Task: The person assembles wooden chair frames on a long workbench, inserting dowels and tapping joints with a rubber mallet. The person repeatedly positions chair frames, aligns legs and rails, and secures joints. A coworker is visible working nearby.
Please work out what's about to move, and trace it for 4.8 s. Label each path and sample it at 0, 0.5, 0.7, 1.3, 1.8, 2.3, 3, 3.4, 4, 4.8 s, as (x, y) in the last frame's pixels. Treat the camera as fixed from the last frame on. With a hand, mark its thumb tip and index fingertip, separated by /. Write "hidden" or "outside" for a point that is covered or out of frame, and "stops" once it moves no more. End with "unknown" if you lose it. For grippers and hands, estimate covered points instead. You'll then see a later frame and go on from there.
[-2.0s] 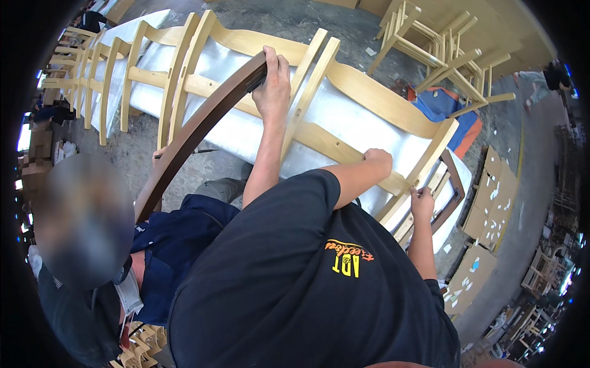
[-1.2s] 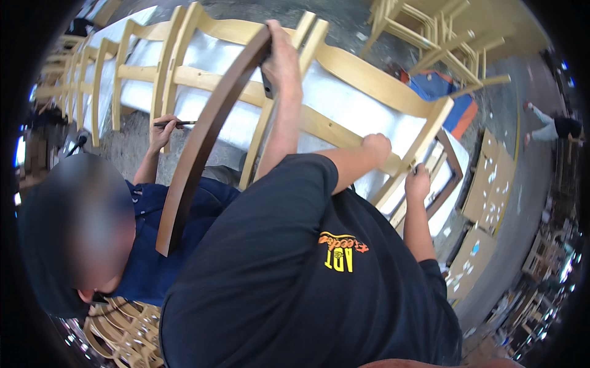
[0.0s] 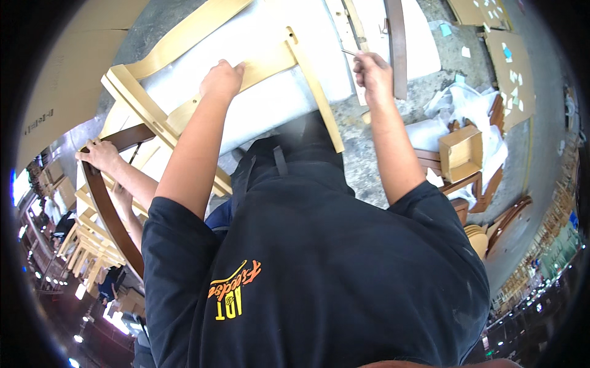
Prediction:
pair of light wooden rails: (355, 41) (355, 41) (355, 41) (366, 33) (362, 36) (366, 45) (376, 69) hidden hidden hidden
small metal bolts: (352, 53) (419, 179) (432, 169) (383, 43) (379, 30) hidden hidden hidden hidden hidden
left hand: (240, 67)/(230, 75) (238, 61)/(235, 67) (232, 59)/(226, 60) (364, 41)/(360, 42) (372, 100)/(345, 95) (368, 98)/(344, 99) (413, 212)/(418, 208) (426, 201)/(424, 197) (448, 178)/(445, 174) (413, 257)/(412, 251)
right hand: (358, 53)/(357, 59) (425, 176)/(420, 183) (437, 167)/(433, 173) (394, 44)/(392, 40) (368, 89)/(371, 82) (377, 49)/(378, 40) (362, 134)/(373, 125) (365, 226)/(366, 214) (364, 245)/(363, 240) (331, 250)/(332, 244)

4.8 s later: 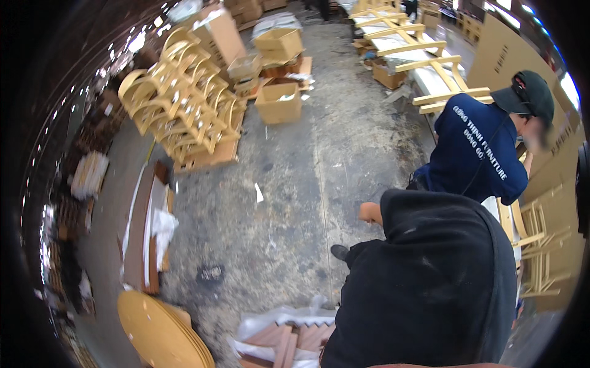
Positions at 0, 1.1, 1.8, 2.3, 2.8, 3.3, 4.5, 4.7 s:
left hand: (303, 312)/(308, 312) (302, 117)/(303, 118) (315, 55)/(316, 56) (310, 24)/(311, 24) (315, 25)/(316, 25) (306, 12)/(306, 12) (347, 6)/(346, 7) (347, 7)/(349, 6)
right hand: (358, 220)/(364, 224) (399, 137)/(404, 139) (356, 46)/(357, 48) (347, 31)/(346, 33) (338, 13)/(338, 14) (341, 16)/(341, 17) (344, 5)/(344, 7) (337, 5)/(336, 8)

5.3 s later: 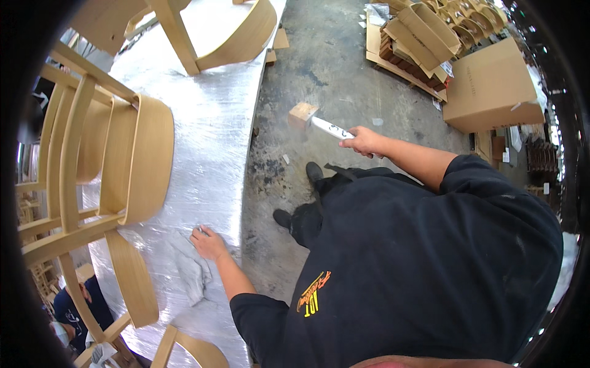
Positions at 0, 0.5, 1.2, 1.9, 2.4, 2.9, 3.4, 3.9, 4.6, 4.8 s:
mallet with white handle and taped head: (315, 121) (329, 156) (376, 128) (352, 1) outside (308, 3) (309, 3) (310, 22) (303, 18) (300, 17)
left hand: (201, 224)/(196, 228) (196, 222)/(193, 226) (235, 157)/(243, 158) (347, 17)/(350, 26) outside/(316, 2) (294, 1)/outside stops
right hand: (339, 145)/(343, 142) (348, 179)/(356, 181) (378, 159)/(380, 158) (354, 19)/(354, 20) outside/(320, 1) (298, 4)/(297, 5) (299, 2)/(298, 5) (308, 21)/(307, 26) stops

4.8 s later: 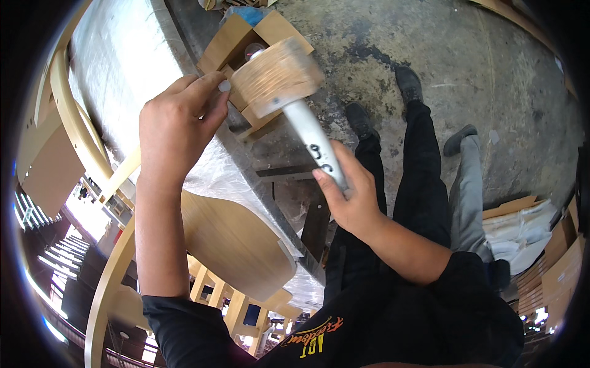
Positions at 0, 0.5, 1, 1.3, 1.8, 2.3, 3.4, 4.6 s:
mallet with white handle and taped head: (291, 105) (335, 84) (467, 93) (360, 83) (393, 106) (370, 85) (428, 11) (240, 52)
small white round foot glide: hidden hidden hidden hidden hidden hidden (411, 80) (220, 95)
left hand: (223, 97)/(221, 79) (221, 102)/(213, 81) (193, 128)/(183, 109) (197, 125)/(187, 106) (198, 122)/(189, 108) (204, 114)/(193, 100) (399, 67)/(409, 58) (218, 106)/(216, 83)
right hand: (317, 174)/(327, 142) (348, 155)/(359, 133) (376, 147)/(373, 147) (319, 156)/(329, 138) (290, 182)/(304, 162) (350, 145)/(364, 140) (426, 74)/(419, 66) (224, 90)/(233, 95)

